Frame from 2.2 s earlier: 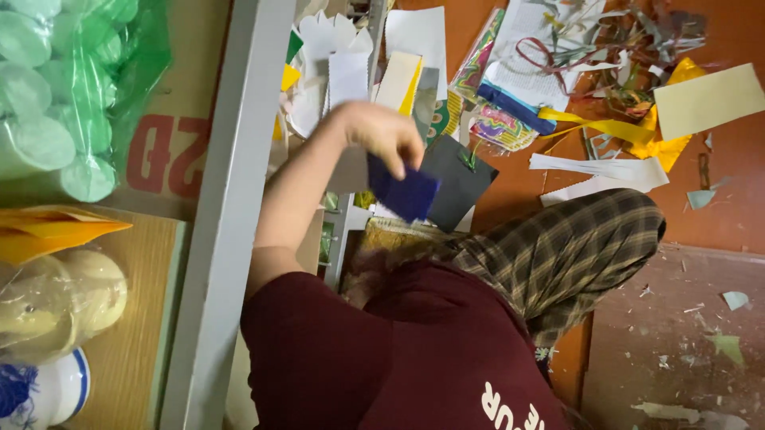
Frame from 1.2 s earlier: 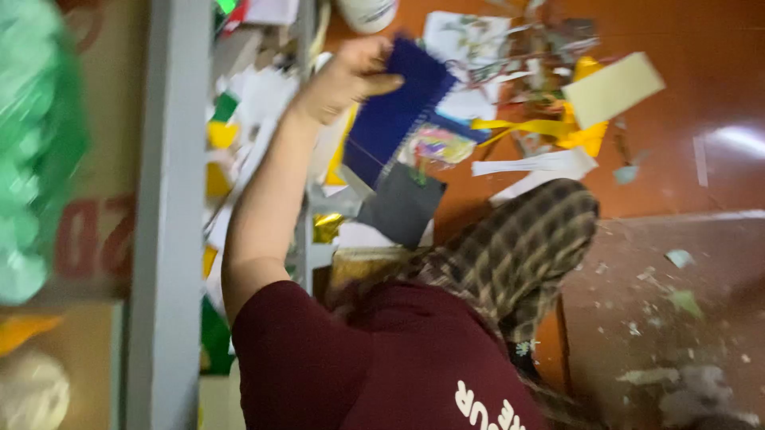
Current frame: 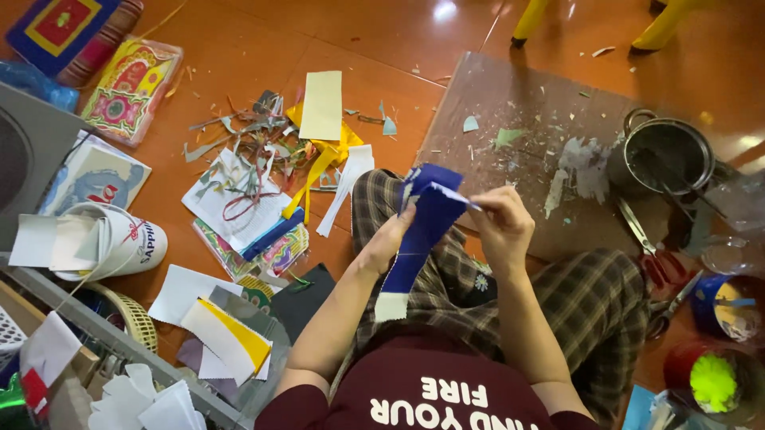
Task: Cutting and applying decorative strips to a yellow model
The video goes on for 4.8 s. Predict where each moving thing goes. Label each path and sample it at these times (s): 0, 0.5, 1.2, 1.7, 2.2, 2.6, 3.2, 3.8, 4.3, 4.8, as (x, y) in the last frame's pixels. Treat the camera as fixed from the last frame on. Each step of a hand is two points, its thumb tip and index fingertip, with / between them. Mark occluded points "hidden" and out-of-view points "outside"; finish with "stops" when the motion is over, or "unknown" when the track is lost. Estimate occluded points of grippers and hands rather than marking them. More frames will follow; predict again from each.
long blue paper strip with white back: (418, 239) (421, 238) (488, 191) (510, 168) (558, 175) (417, 204) (398, 254) (446, 216) (444, 213) (446, 232)
bunch of blue and white paper scraps: (424, 191) (415, 196) (383, 274) hidden hidden hidden (239, 421) stops
left hand: (414, 204)/(426, 210) (420, 212)/(423, 207) (377, 290)/(385, 274) (195, 216)/(203, 198) unknown
right hand: (463, 204)/(470, 198) (480, 206)/(483, 210) (558, 173)/(559, 177) (526, 169)/(528, 166) (579, 179)/(582, 181) (421, 273)/(418, 267) (431, 268)/(428, 263) (514, 202)/(516, 206) (511, 204)/(513, 207) (512, 226)/(511, 215)

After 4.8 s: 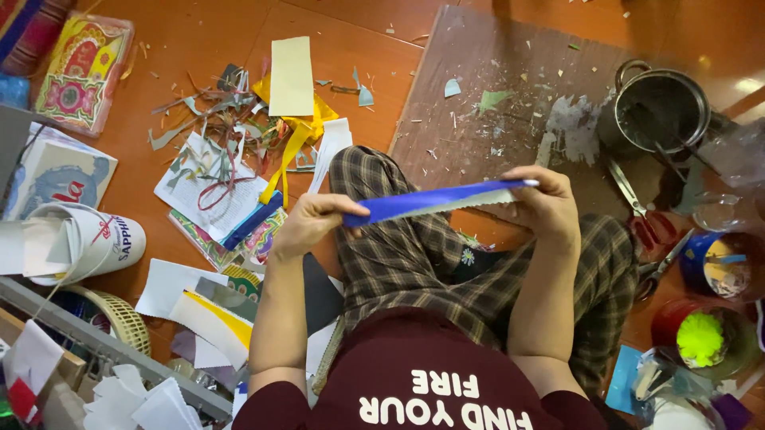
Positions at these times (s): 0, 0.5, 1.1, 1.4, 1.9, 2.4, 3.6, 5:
long blue paper strip with white back: (439, 201) (423, 250) (425, 224) (426, 227) (422, 236) (421, 227) (425, 221) (474, 196)
left hand: (350, 215)/(363, 211) (388, 246)/(418, 217) (444, 217)/(443, 218) (438, 206)/(441, 217) (436, 208)/(441, 226) (436, 205)/(432, 222) (422, 205)/(434, 210) (411, 211)/(418, 206)
right hand: (508, 190)/(507, 178) (495, 206)/(486, 208) (439, 202)/(440, 195) (424, 197)/(433, 200) (453, 167)/(456, 189) (457, 181)/(458, 170) (434, 188)/(440, 197) (479, 168)/(481, 173)

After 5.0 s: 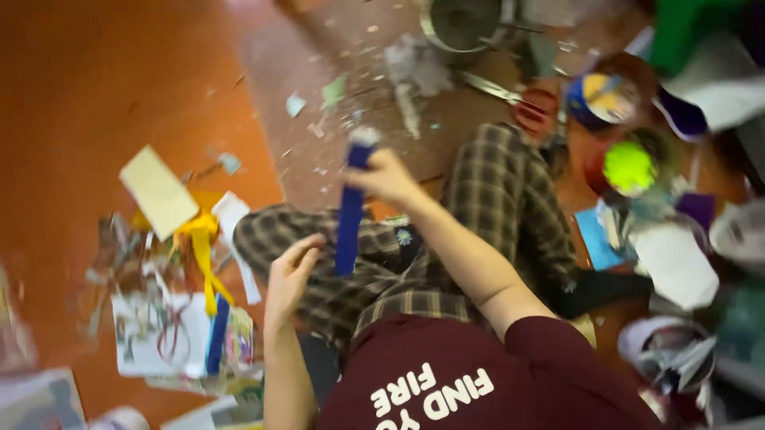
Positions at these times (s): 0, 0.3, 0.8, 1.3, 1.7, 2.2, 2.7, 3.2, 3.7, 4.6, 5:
long blue paper strip with white back: (353, 205) (340, 225) (339, 217) (375, 190) (359, 210) (368, 272) (357, 239) (301, 226) (323, 227) (346, 230) (339, 223)
black-handled scissors: (558, 141) (558, 141) (535, 151) (455, 223) (414, 234) (412, 230) (395, 216) (378, 232) (372, 240) (375, 232) (371, 234)
left hand: (318, 252)/(322, 241) (314, 206)/(323, 202) (336, 202)/(341, 198) (376, 181)/(380, 179) (362, 200)/(367, 200) (341, 203)/(363, 206) (329, 193)/(339, 194) (251, 182)/(281, 187) (296, 186)/(315, 188) (325, 193)/(339, 210) (323, 187)/(332, 195)
right hand: (338, 181)/(345, 182) (358, 228)/(360, 215) (528, 178)/(548, 146) (442, 269)/(440, 222) (402, 279)/(399, 221) (388, 261)/(386, 215) (367, 255)/(379, 208) (374, 273)/(364, 229) (368, 280)/(354, 234) (362, 267)/(358, 222) (362, 276)/(358, 227)

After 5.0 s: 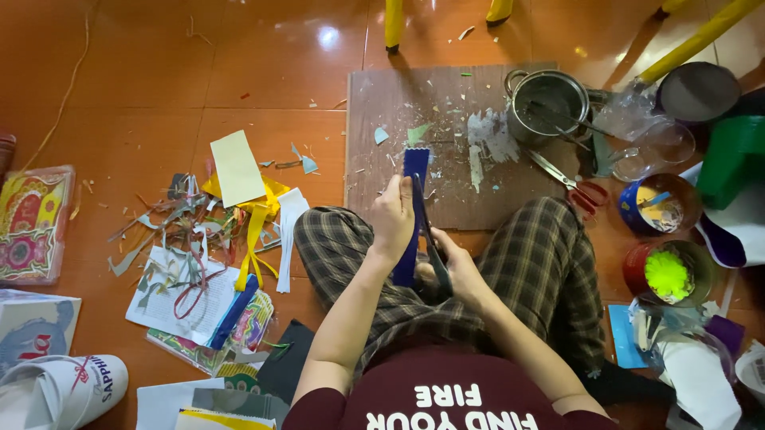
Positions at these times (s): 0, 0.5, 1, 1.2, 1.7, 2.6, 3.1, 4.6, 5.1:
long blue paper strip with white back: (411, 216) (415, 196) (409, 183) (399, 188) (403, 188) (417, 190) (418, 196) (321, 246) (321, 276)
black-handled scissors: (429, 239) (426, 241) (425, 231) (422, 230) (423, 241) (431, 244) (429, 244) (621, 258) (603, 250)
left hand: (411, 180)/(411, 192) (407, 183)/(409, 199) (401, 185)/(410, 198) (398, 183)/(405, 205) (398, 179)/(407, 195) (405, 192)/(409, 210) (394, 191)/(404, 211) (303, 258)/(302, 252) (369, 209)/(370, 202)
right hand: (411, 274)/(419, 231) (411, 277)/(421, 230) (408, 261)/(417, 224) (406, 263)/(412, 224) (409, 270)/(419, 231) (412, 275)/(421, 230) (411, 277)/(417, 234) (612, 272)/(622, 248) (603, 266)/(602, 257)

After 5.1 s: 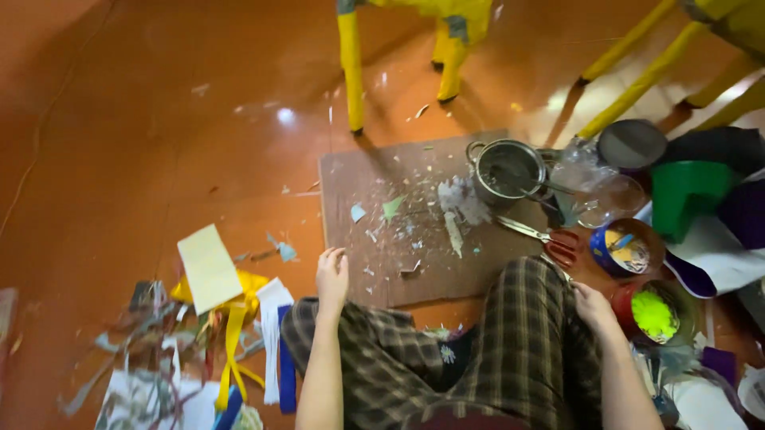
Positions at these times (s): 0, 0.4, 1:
left hand: (345, 260)/(346, 252) (348, 241)/(347, 245) (355, 243)/(353, 252)
right hand: (570, 293)/(567, 285) (472, 199)/(466, 189) (337, 18)/outside

